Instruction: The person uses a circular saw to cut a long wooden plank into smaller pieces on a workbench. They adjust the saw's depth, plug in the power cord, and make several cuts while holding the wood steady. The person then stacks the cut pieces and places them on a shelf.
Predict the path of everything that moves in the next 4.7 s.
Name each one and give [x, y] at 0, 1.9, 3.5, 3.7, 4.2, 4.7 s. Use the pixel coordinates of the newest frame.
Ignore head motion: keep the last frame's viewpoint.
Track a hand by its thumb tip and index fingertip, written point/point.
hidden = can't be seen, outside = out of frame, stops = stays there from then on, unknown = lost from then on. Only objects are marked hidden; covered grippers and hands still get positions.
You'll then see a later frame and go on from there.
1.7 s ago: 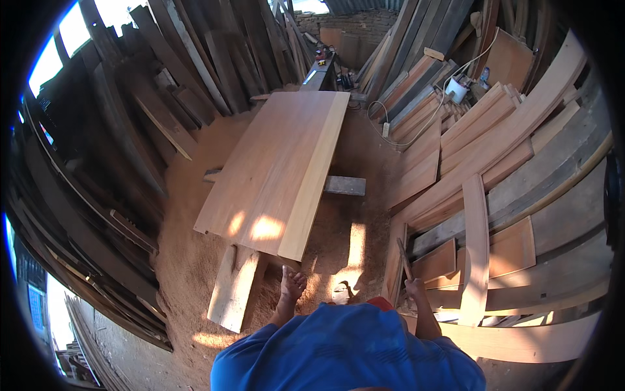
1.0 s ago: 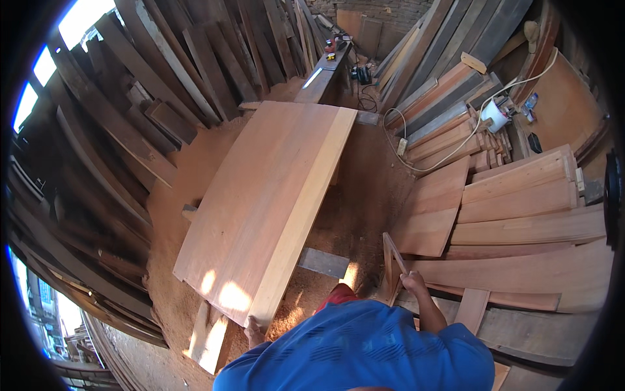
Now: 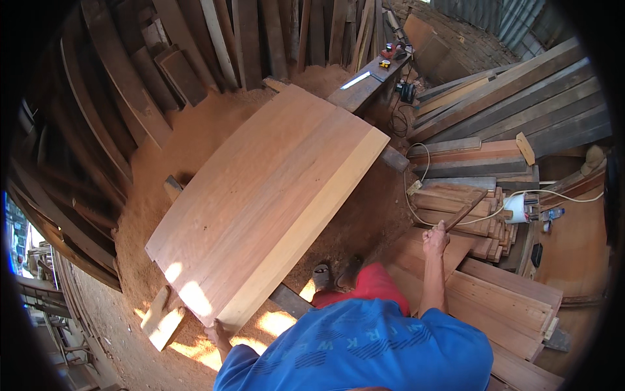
wooden T-square saw guide: [457, 217] [309, 145] [329, 134] stops
large wooden panel: [264, 195] [264, 195] [285, 184] [287, 178] [298, 158] [303, 146]
left hand: [216, 317]/[209, 320] [356, 154]/[355, 152] [341, 208]/[339, 215] [342, 210]/[339, 217] [351, 209]/[347, 215] [356, 209]/[353, 216]
right hand: [442, 220]/[438, 227] [422, 164]/[422, 168] [339, 139]/[341, 141] [339, 140]/[339, 142] [352, 136]/[352, 139] [356, 135]/[358, 137]

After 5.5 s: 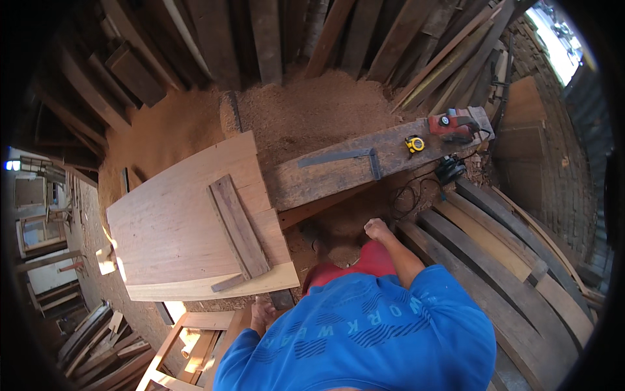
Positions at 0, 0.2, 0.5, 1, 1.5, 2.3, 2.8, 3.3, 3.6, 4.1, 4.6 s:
teal corded circular saw: [450, 169] [450, 169] [450, 169] [450, 169] [450, 169] [450, 169] [454, 181] [457, 194] [464, 207] [455, 216] [369, 182]
left hand: [255, 295]/[263, 296] [286, 289]/[291, 291] [318, 243]/[321, 244] [365, 177]/[362, 175] [414, 161]/[412, 147] [411, 164]/[407, 142] [414, 168]/[410, 150] [417, 171]/[408, 145] [419, 162]/[411, 139] [425, 217]/[422, 213] [373, 197]/[361, 190]
right hand: [367, 229]/[367, 230] [396, 231]/[394, 232] [424, 218]/[421, 221] [412, 241]/[412, 243] [429, 227]/[428, 229] [446, 185]/[445, 188] [441, 186]/[441, 188] [457, 200]/[455, 200] [466, 210]/[464, 210] [462, 215]/[461, 214] [371, 194]/[375, 184]

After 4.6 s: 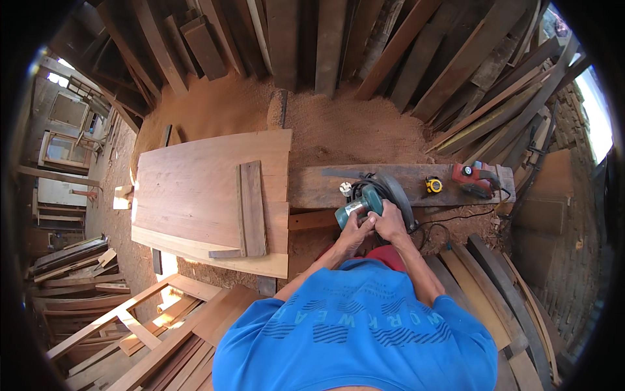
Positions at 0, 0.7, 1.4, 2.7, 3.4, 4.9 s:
teal corded circular saw: [374, 203] [365, 196] [358, 211] [351, 215] [347, 200] [351, 208]
left hand: [372, 217]/[366, 209] [350, 180]/[354, 185] [367, 201]/[360, 199] [365, 224]/[347, 215] [320, 185]/[320, 189] [340, 187]/[343, 191]
right hand: [372, 214]/[379, 207] [399, 196]/[393, 195] [377, 181]/[376, 174] [352, 184]/[351, 182] [359, 232]/[357, 223] [376, 187]/[369, 189]

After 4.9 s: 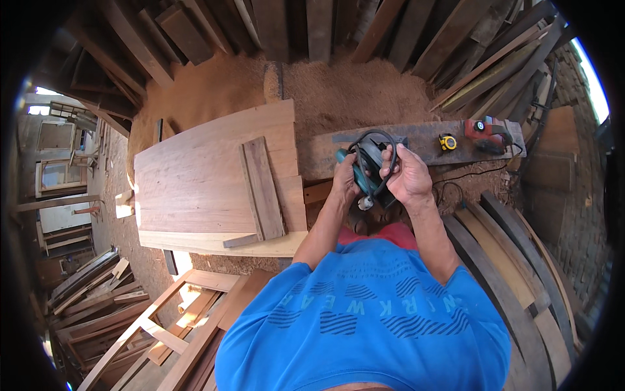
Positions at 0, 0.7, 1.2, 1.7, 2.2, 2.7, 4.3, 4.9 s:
teal corded circular saw: [369, 173] [363, 196] [355, 159] [335, 186] [353, 177] [346, 180] [356, 162] [342, 192]
left hand: [355, 152]/[359, 156] [363, 191]/[356, 173] [324, 159]/[325, 167] [331, 191]/[317, 160] [317, 183]/[319, 181] [336, 183]/[323, 152] [312, 166]/[313, 171] [333, 202]/[327, 169]
right hand: [398, 147]/[391, 150] [371, 112]/[367, 106] [373, 207]/[367, 199] [407, 134]/[399, 134] [369, 182]/[366, 173] [422, 165]/[416, 168] [342, 201]/[340, 191] [408, 122]/[404, 128]

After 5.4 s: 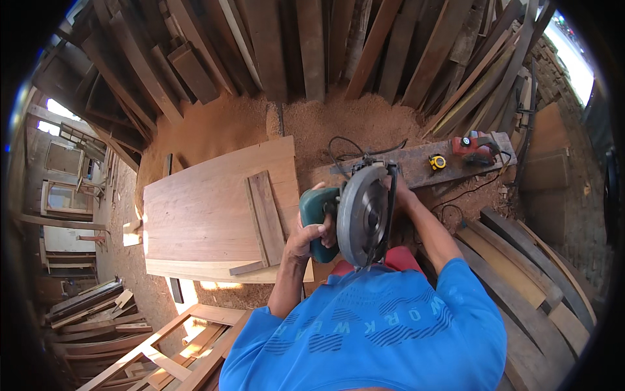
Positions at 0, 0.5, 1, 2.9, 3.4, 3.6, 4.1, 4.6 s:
teal corded circular saw: [352, 217] [341, 188] [335, 216] [329, 220] [333, 231] [333, 230] [340, 226] [389, 225]
left hand: [323, 228]/[323, 189] [318, 187]/[316, 189] [326, 229]/[321, 189] [290, 237]/[294, 240] [298, 243]/[301, 246] [299, 242]/[301, 245] [340, 213]/[339, 205] [384, 215]/[386, 209]
right hand: [373, 182]/[372, 164] [360, 247]/[360, 244] [361, 123]/[363, 128] [386, 169]/[388, 174] [395, 198]/[396, 203] [390, 189]/[391, 194] [348, 229]/[352, 213] [389, 210]/[381, 218]

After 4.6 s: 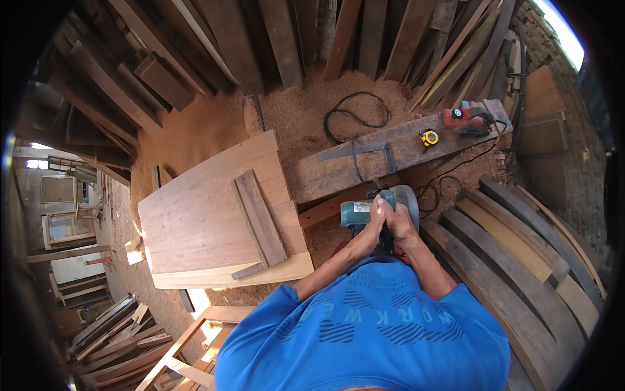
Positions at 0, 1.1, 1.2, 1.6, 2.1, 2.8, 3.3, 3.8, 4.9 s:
teal corded circular saw: [383, 215] [464, 199] [464, 196] [426, 186] [318, 185] [223, 201] [210, 203] [214, 213] [216, 210]
left hand: [377, 207]/[379, 197] [291, 109]/[300, 108] [228, 101]/[246, 92] unknown
right hand: [381, 200]/[375, 208] [471, 190]/[467, 191] [465, 184]/[464, 187] [422, 173]/[423, 177] [307, 174]/[309, 169] [213, 203]/[217, 199] [207, 214]/[201, 204] [215, 225]/[209, 215] [376, 234]/[376, 236]

